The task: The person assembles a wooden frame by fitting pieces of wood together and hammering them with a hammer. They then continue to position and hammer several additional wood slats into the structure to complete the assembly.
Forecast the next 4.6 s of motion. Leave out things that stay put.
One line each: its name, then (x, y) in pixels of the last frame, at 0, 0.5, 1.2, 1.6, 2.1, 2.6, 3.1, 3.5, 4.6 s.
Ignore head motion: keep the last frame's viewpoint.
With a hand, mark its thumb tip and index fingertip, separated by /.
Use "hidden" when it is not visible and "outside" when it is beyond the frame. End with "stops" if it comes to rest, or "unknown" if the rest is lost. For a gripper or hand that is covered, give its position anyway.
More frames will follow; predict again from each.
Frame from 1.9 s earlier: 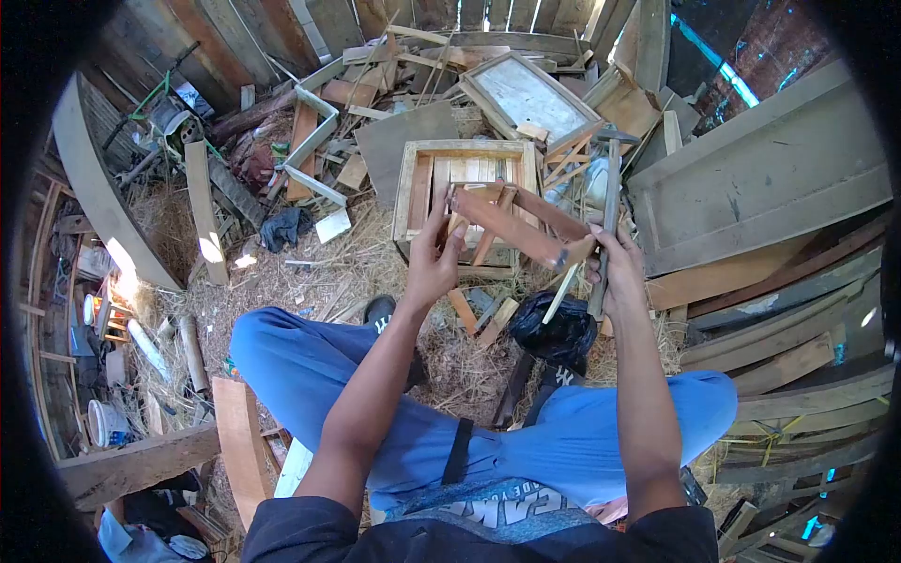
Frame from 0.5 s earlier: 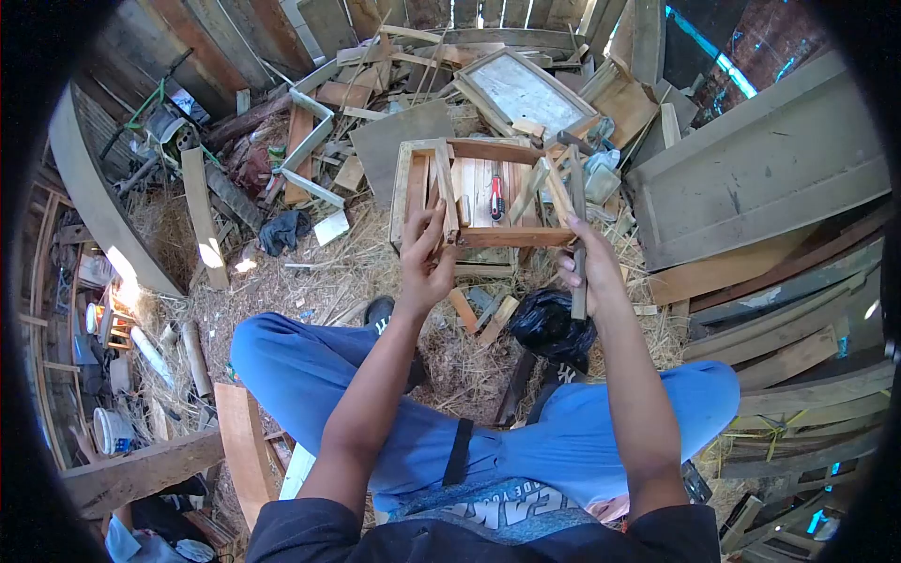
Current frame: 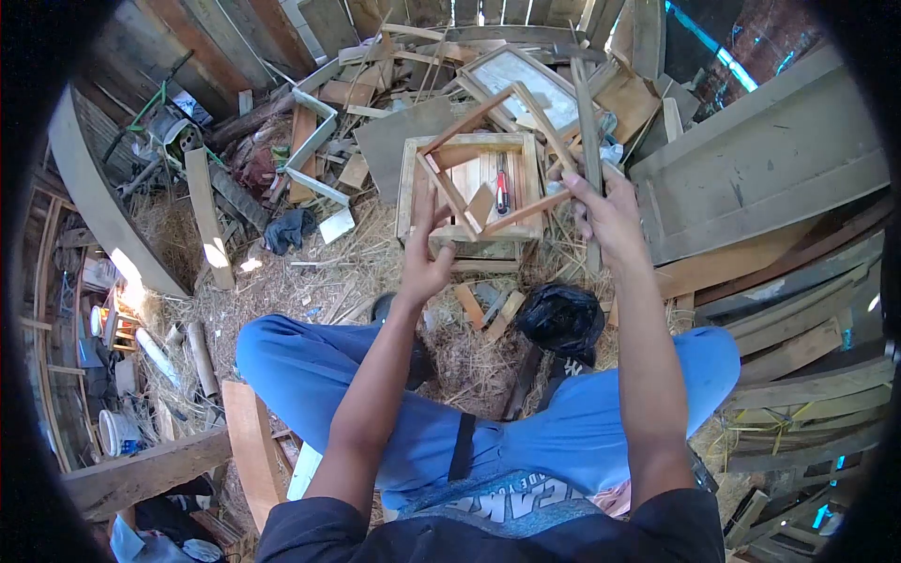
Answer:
wooden frame with slats: (497, 162) (482, 190) (475, 187) (482, 200) (487, 205) (485, 199) stops
hammer: (588, 152) (492, 151) (574, 181) (545, 276) (536, 275) (535, 271) (546, 258) stops
left hand: (449, 242)/(436, 185) (435, 203)/(416, 166) (445, 210)/(433, 184) (451, 222)/(437, 193) stops
right hand: (566, 171)/(568, 158) (522, 202)/(520, 176) (580, 237)/(583, 216) (562, 315)/(561, 279) (551, 313)/(547, 275) (550, 312)/(545, 271) (556, 308)/(558, 264) stops

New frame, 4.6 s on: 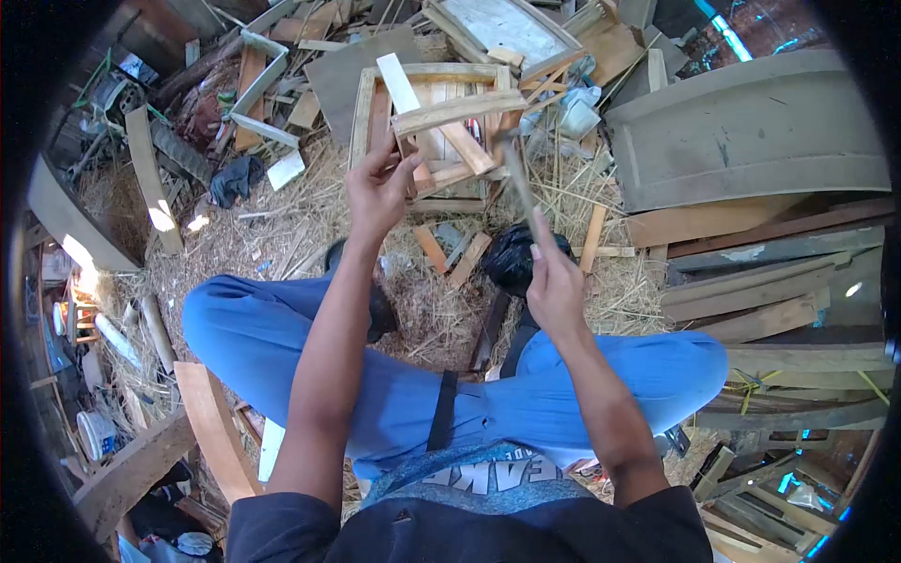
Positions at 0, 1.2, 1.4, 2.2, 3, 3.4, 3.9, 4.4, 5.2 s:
hammer: (524, 194) (470, 204) (473, 195) (515, 214) (565, 160) (525, 144) (530, 144) (532, 138) (528, 133)
left hand: (416, 155)/(401, 127) (418, 158)/(412, 141) (423, 157)/(419, 146) (425, 150)/(421, 134) (413, 143)/(417, 134) (412, 141)/(415, 142) (418, 146)/(414, 132) (421, 146)/(412, 115) (412, 142)/(410, 149)
right hand: (532, 253)/(534, 208) (502, 255)/(490, 204) (502, 249)/(491, 200) (529, 264)/(531, 221) (542, 182)/(545, 171) (504, 165)/(508, 154) (507, 163)/(511, 154) (506, 163)/(509, 152) (503, 160)/(503, 152)

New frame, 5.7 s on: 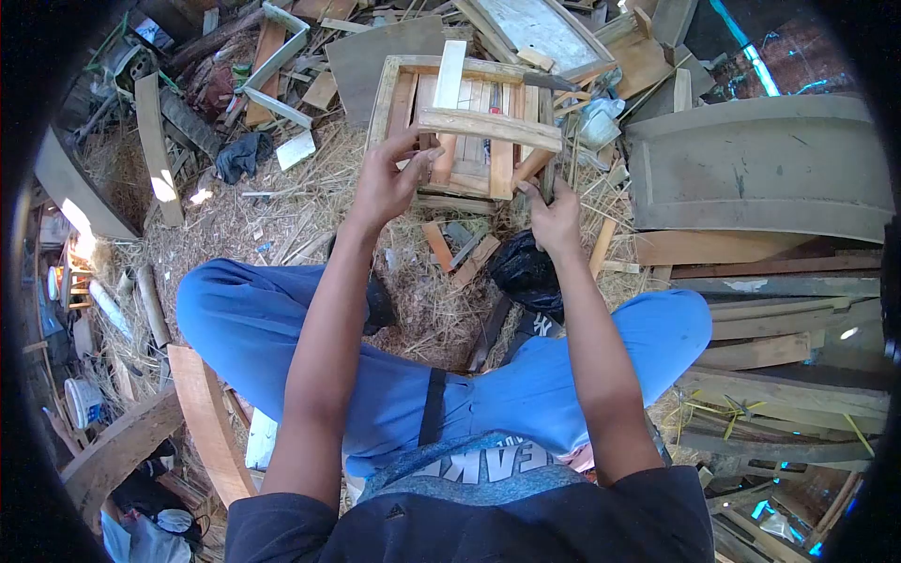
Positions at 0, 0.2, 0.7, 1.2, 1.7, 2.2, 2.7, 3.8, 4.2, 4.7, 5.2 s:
wooden frame with slats: (483, 144) (486, 146) (479, 152) (475, 145) (477, 132) (478, 134) (482, 135) (489, 137) (450, 117) (407, 99) (454, 107)
hammer: (546, 158) (546, 162) (543, 162) (556, 155) (614, 172) (631, 192) (619, 176) (659, 220) (615, 138) (520, 141) (522, 134)
left hand: (434, 150)/(436, 131) (435, 154)/(439, 133) (434, 160)/(435, 143) (428, 154)/(427, 136) (432, 150)/(427, 129) (427, 151)/(427, 131) (433, 148)/(433, 131) (440, 149)/(423, 116) (404, 126)/(404, 112) (341, 112)/(357, 111) (379, 110)/(400, 113)
right hand: (524, 179)/(530, 173) (523, 185)/(530, 175) (522, 185)/(535, 165) (539, 185)/(546, 165) (625, 224)/(629, 192) (663, 226)/(670, 174) (645, 231)/(640, 177) (673, 233)/(684, 184) (622, 187)/(623, 155) (542, 170)/(538, 145) (531, 142)/(552, 100)

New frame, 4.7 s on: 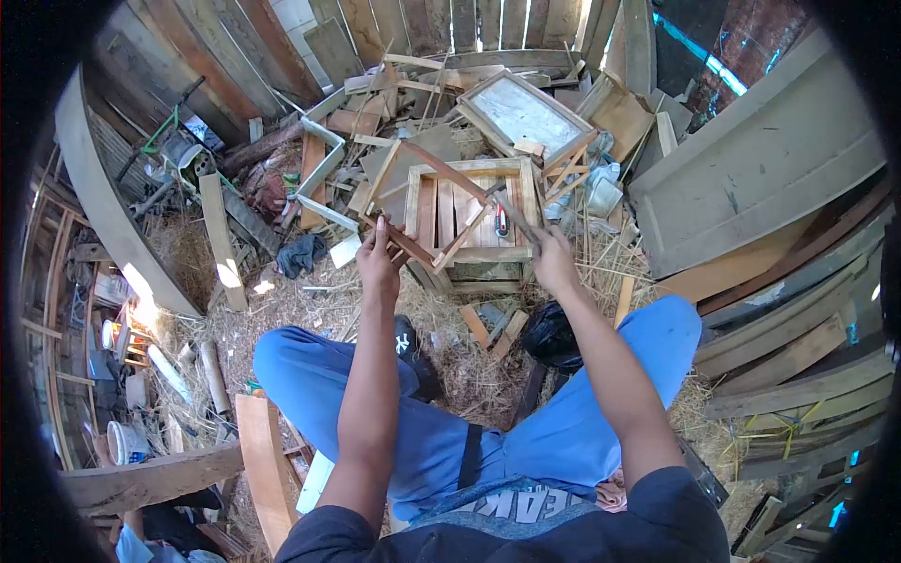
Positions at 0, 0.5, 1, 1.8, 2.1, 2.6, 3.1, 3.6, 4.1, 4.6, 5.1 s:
wooden frame with slats: (425, 203) (457, 205) (488, 205) (489, 268) (492, 253) (507, 237) (511, 239) (509, 235) (510, 234) (515, 235) (517, 235)
left hand: (378, 217)/(390, 216) (405, 214)/(422, 214) (443, 212)/(462, 216) (474, 243)/(485, 209) (477, 222)/(478, 193) (494, 233)/(487, 197) (499, 247)/(494, 211) (500, 254)/(492, 219) (492, 262)/(486, 226) (491, 266)/(489, 231) (496, 268)/(489, 238)
right hand: (541, 243)/(534, 222) (510, 220)/(521, 184) (519, 220)/(546, 185) (507, 270)/(512, 227) (506, 251)/(519, 203) (530, 239)/(539, 200) (530, 257)/(539, 215) (514, 267)/(528, 233) (511, 279)/(523, 243) (516, 287)/(528, 248) (519, 289)/(530, 249)

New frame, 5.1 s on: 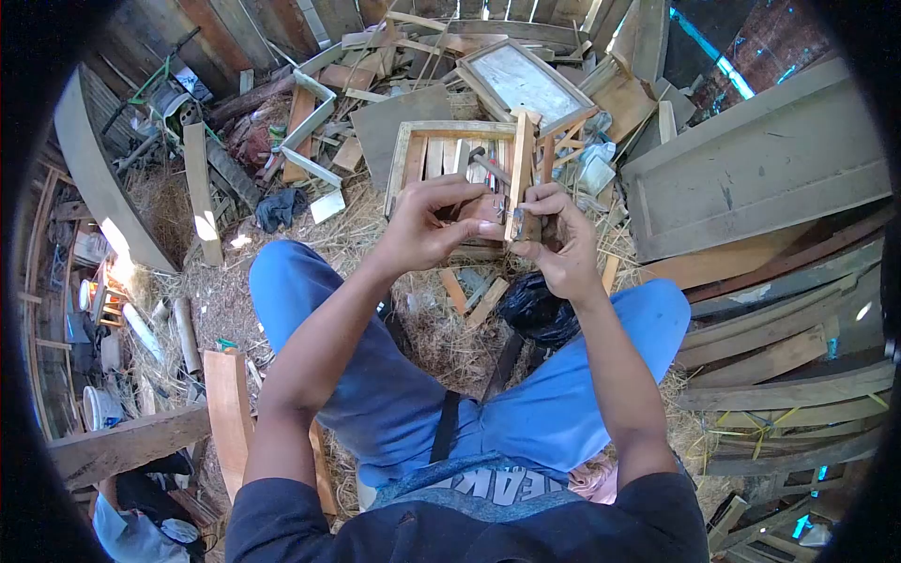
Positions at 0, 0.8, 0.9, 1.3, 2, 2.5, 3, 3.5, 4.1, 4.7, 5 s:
wooden frame with slats: (512, 191) (510, 193) (508, 193) (495, 190) (490, 179) (479, 182) (477, 186) (463, 181) (454, 180) (467, 188) (470, 190)
left hand: (486, 225)/(481, 192) (497, 175)/(499, 161) (493, 175)/(496, 161) (479, 169)/(484, 160) (454, 187)/(453, 165) (461, 203)/(460, 179) (459, 204)/(459, 181) (442, 203)/(438, 178) (468, 218)/(446, 181) (472, 238)/(449, 197) (475, 243)/(455, 199)
right hand: (509, 248)/(525, 207) (521, 190)/(525, 152) (518, 186)/(521, 150) (502, 176)/(505, 148) (502, 189)/(506, 157) (486, 209)/(482, 176) (482, 206)/(470, 176) (461, 198)/(448, 174) (470, 209)/(464, 182) (480, 221)/(473, 195) (482, 223)/(477, 199)

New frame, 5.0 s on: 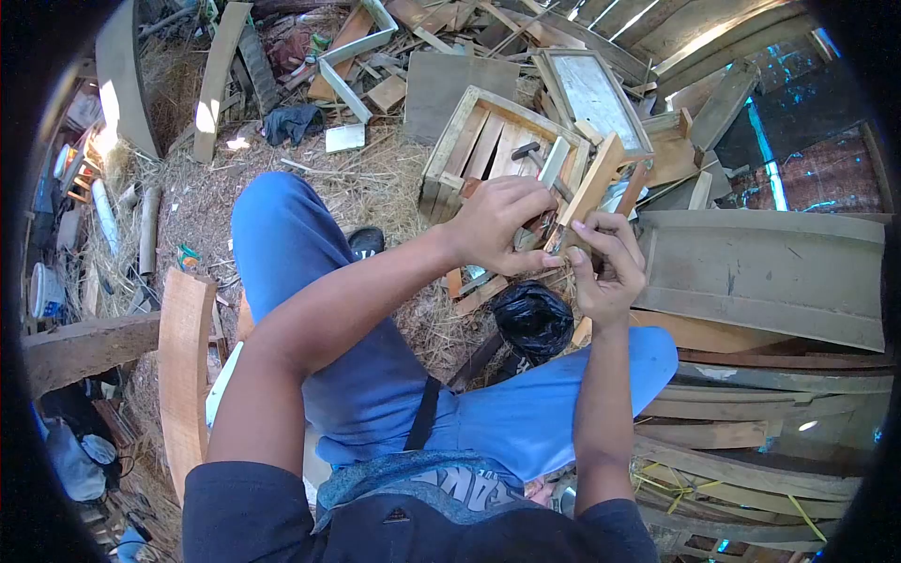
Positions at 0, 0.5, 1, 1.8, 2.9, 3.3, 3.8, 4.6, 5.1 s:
wooden frame with slats: (572, 207) (571, 208) (569, 209) (564, 208) (584, 216) (586, 218) (582, 204) (543, 159) (553, 162)
hammer: (558, 183) (558, 183) (558, 183) (558, 183) (558, 183) (558, 183) (558, 183) (580, 204) (646, 213)
left hand: (557, 263)/(546, 206) (556, 266)/(549, 210) (555, 267)/(549, 212) (551, 263)/(543, 220) (558, 268)/(552, 221) (556, 272)/(555, 225) (554, 223)/(543, 193) (499, 133)/(501, 135) (510, 154)/(510, 148)
right hand: (568, 244)/(578, 220) (567, 244)/(577, 224) (569, 244)/(577, 227) (562, 242)/(572, 229) (572, 253)/(594, 247) (573, 256)/(596, 250) (617, 216)/(622, 212) (589, 226)/(595, 217) (643, 263)/(640, 252)

